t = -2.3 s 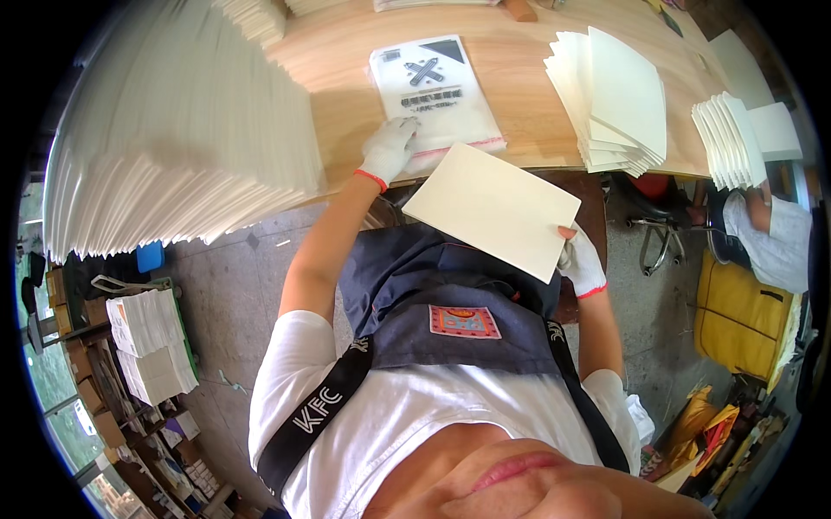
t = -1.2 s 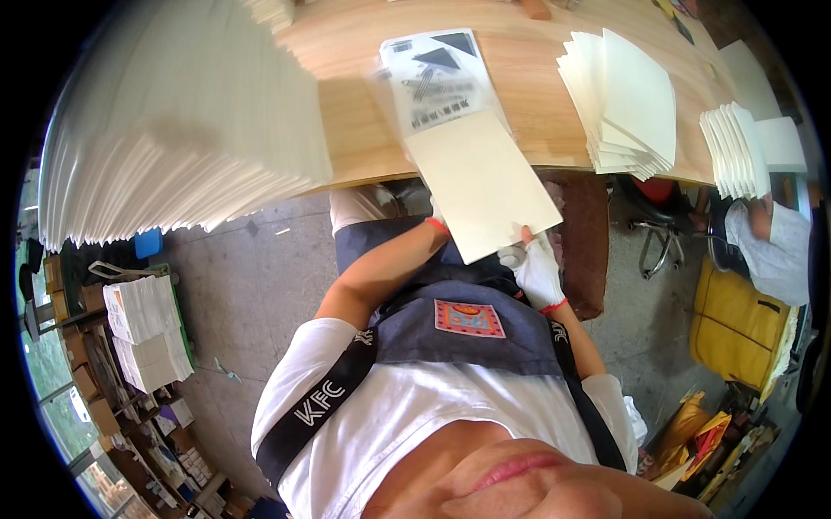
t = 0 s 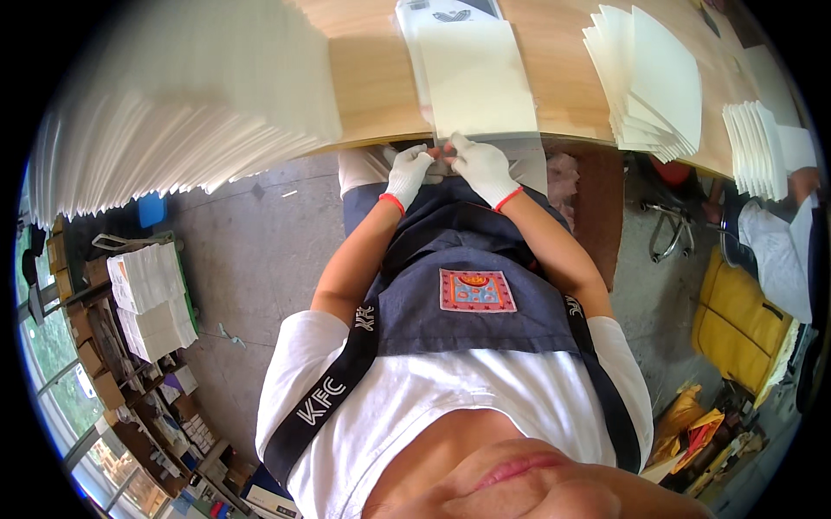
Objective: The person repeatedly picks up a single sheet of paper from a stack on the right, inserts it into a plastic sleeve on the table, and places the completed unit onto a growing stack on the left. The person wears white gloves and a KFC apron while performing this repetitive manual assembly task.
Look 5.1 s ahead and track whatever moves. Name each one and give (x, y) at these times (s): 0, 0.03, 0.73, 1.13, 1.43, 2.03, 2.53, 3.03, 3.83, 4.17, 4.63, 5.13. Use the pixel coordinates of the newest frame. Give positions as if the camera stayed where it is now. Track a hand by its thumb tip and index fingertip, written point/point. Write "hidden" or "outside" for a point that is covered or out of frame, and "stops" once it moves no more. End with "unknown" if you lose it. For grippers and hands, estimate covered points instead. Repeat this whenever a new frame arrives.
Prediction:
cream paper sheet: (475, 78) (474, 77) (468, 89) (458, 94) (467, 81) hidden hidden hidden hidden hidden hidden hidden
clear printed plastic sleeve: (476, 86) (475, 85) (469, 95) (458, 94) (467, 81) hidden hidden hidden hidden hidden hidden hidden
cream paper sheet: (665, 75) (665, 75) (665, 75) (665, 75) (665, 75) (665, 75) (665, 75) (672, 79) (664, 107) (508, 175) (517, 136) (508, 144)
clear printed plastic sleeve: hidden hidden hidden hidden (462, 48) (462, 48) (462, 48) (462, 48) (467, 55) (466, 49) (463, 48) (449, 72)
left hand: (430, 152)/(439, 153) (430, 153)/(439, 153) (431, 160)/(430, 155) (408, 137)/(401, 144) (434, 123)/(425, 131) unknown
right hand: (454, 155)/(453, 148) (449, 157)/(451, 149) (532, 165)/(538, 152) (523, 136)/(527, 145) (519, 132)/(508, 128) unknown

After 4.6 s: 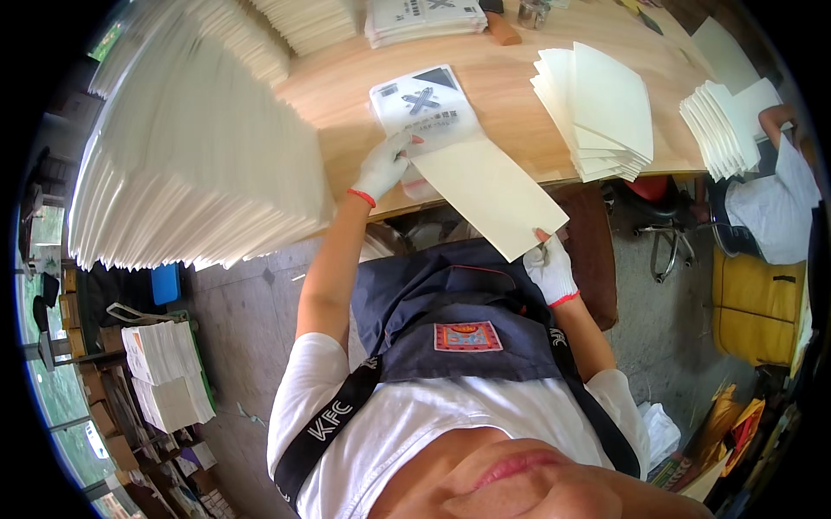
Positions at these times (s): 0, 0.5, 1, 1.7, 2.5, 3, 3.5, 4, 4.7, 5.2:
cream paper sheet: (491, 195) (480, 204) (434, 152) (435, 156) (430, 163) (412, 123) (96, 145) hidden hidden hidden
clear printed plastic sleeve: (428, 125) (422, 148) (435, 157) (436, 160) (429, 163) (410, 123) (102, 136) hidden hidden hidden
cream paper sheet: (613, 99) (613, 99) (613, 99) (613, 99) (613, 99) (613, 99) (613, 99) (613, 99) (611, 113) (618, 119)
left hand: (403, 159)/(415, 148) (454, 186)/(449, 171) (459, 227)/(464, 221) (415, 231)/(420, 233) (396, 215)/(391, 220) (394, 184)/(380, 190) (58, 232)/(57, 211) (279, 274)/(275, 266) (386, 231)/(388, 222) (416, 176)/(421, 161)
right hand: (537, 230)/(534, 221) (528, 245)/(524, 238) (485, 201)/(471, 196) (477, 212)/(475, 209) (486, 194)/(497, 193) (473, 172)/(467, 177) (135, 108)/(151, 113) (505, 129)/(509, 120) (601, 159)/(605, 154) (635, 171)/(635, 161)

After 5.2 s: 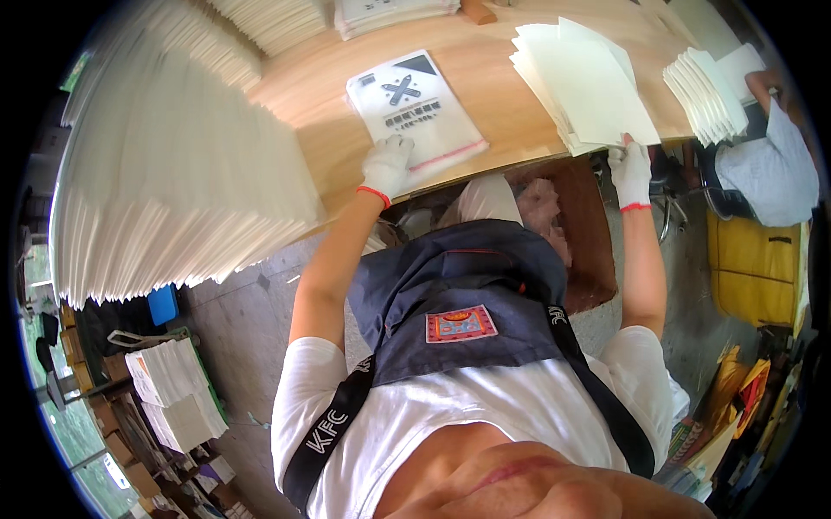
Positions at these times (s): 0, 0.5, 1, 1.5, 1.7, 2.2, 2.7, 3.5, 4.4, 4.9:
cream paper sheet: (601, 91) (480, 211) (481, 177) (488, 174) (486, 176) (459, 196) (457, 200) (436, 184) (430, 137) (427, 139)
clear printed plastic sleeve: (414, 114) (412, 118) (408, 110) (416, 110) (416, 109) (402, 149) (423, 158) (423, 158) (436, 143) (433, 146)
left hand: (401, 166)/(405, 151) (390, 161)/(397, 150) (395, 158)/(408, 145) (407, 147)/(412, 154) (402, 155)/(401, 153) (427, 181)/(444, 169) (434, 203)/(454, 192) (437, 210)/(455, 201) (418, 219)/(423, 211) (405, 220)/(412, 218)
right hand: (623, 142)/(622, 131) (550, 208)/(534, 206) (531, 206)/(527, 198) (539, 208)/(532, 203) (540, 205)/(535, 193) (519, 219)/(510, 213) (507, 234)/(500, 234) (486, 225)/(483, 222) (446, 203)/(437, 185) (422, 217)/(426, 211)

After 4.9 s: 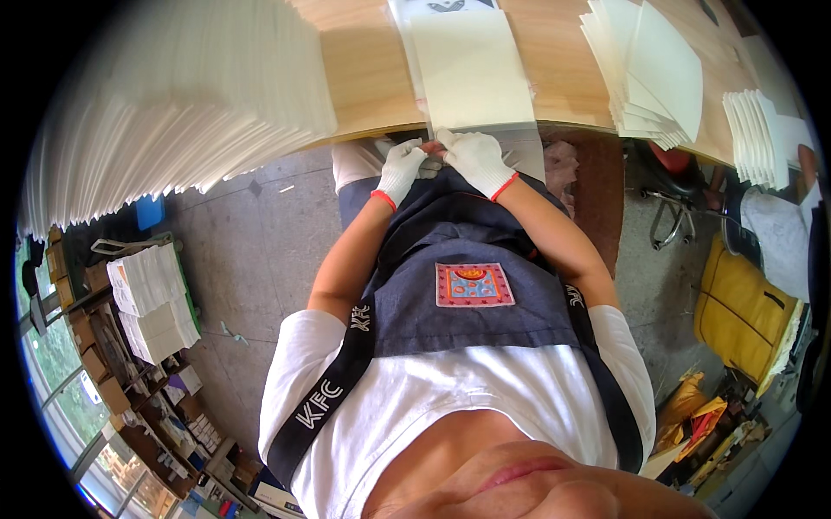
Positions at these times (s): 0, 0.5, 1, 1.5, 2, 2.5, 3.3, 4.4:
cream paper sheet: (471, 69) (471, 78) (455, 80) (465, 43) hidden hidden hidden hidden
clear printed plastic sleeve: (473, 78) (472, 86) (455, 80) (465, 43) hidden hidden hidden hidden
cream paper sheet: (667, 69) (667, 69) (667, 69) (667, 69) (667, 69) (667, 69) (680, 97) (513, 132)
left hand: (423, 147)/(430, 147) (417, 153)/(418, 150) (416, 134)/(407, 143) (433, 111)/(408, 116) unknown
right hand: (443, 149)/(448, 143) (601, 194)/(602, 192) (510, 131)/(517, 133) (509, 110)/(496, 101) unknown

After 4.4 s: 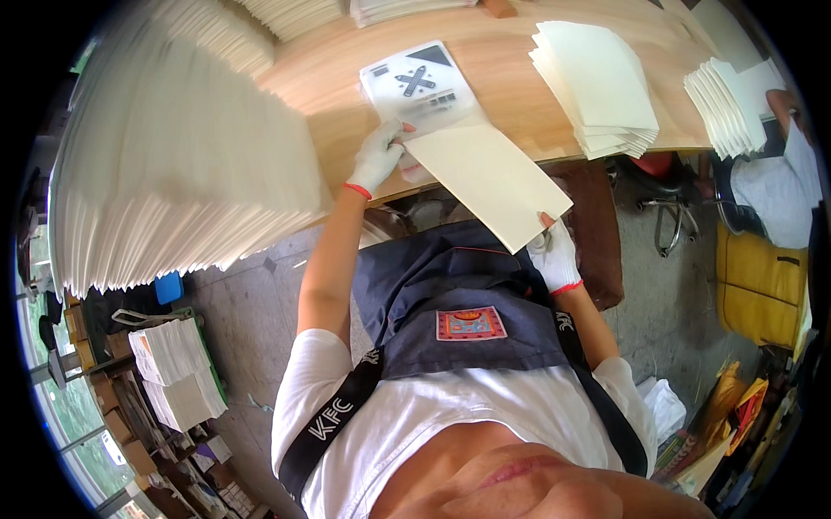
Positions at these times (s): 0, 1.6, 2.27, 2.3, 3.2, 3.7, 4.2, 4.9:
cream paper sheet: (490, 183) (436, 127) (433, 136) (434, 137) (425, 146) (422, 136) (49, 193) hidden
clear printed plastic sleeve: (422, 104) (440, 134) (436, 141) (437, 142) (425, 146) (422, 136) (62, 164) hidden
left hand: (395, 147)/(410, 135) (419, 209)/(426, 209) (413, 216)/(419, 216) (412, 216)/(418, 216) (402, 207)/(396, 209) (398, 179)/(396, 185) unknown
right hand: (544, 209)/(541, 201) (432, 211)/(435, 205) (428, 218)/(428, 208) (430, 219)/(430, 210) (485, 181)/(493, 179) (491, 170)/(483, 176) (204, 12)/(205, 21) (518, 128)/(506, 133)

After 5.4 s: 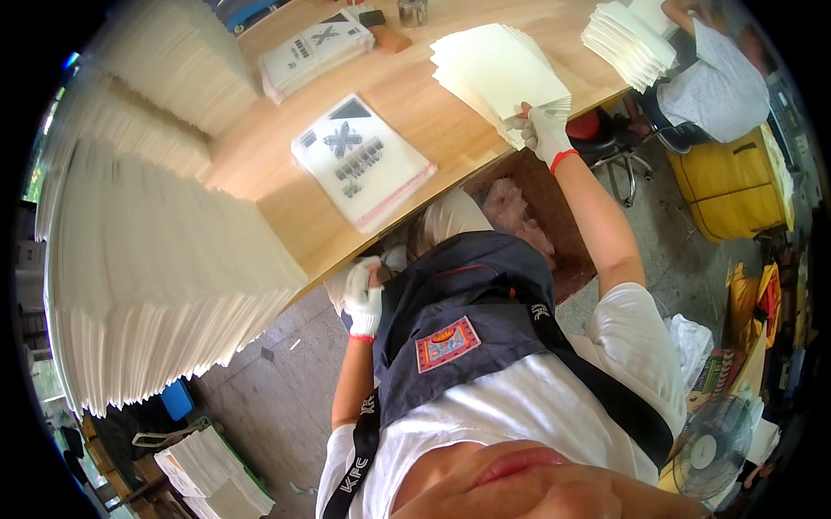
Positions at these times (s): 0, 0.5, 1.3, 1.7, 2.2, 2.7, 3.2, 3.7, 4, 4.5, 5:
cream paper sheet: (509, 70) (514, 56) (448, 232) (439, 203) (424, 215) (414, 228) (411, 217) (369, 178) (372, 180) (375, 188) (371, 194)
clear printed plastic sleeve: (362, 162) (363, 158) (360, 159) (354, 159) (360, 180) (356, 197) (398, 196) (376, 181) (380, 182) (383, 193) (375, 196)
left hand: (375, 272)/(377, 265) (370, 205)/(366, 195) (358, 207)/(362, 195) (350, 208)/(357, 191) (395, 208)/(378, 200) (412, 232)/(408, 222) (428, 247)/(430, 238) (410, 237)/(415, 236) (387, 251)/(393, 249) (379, 271)/(377, 265) (379, 264)/(375, 266)
right hand: (527, 108)/(519, 107) (547, 82)/(541, 79) (510, 220)/(496, 219) (493, 227)/(488, 221) (479, 247)/(470, 243) (469, 264)/(462, 258) (454, 255)/(447, 250) (417, 215)/(422, 225) (401, 248)/(399, 241) (541, 211)/(541, 210) (443, 216)/(440, 210)

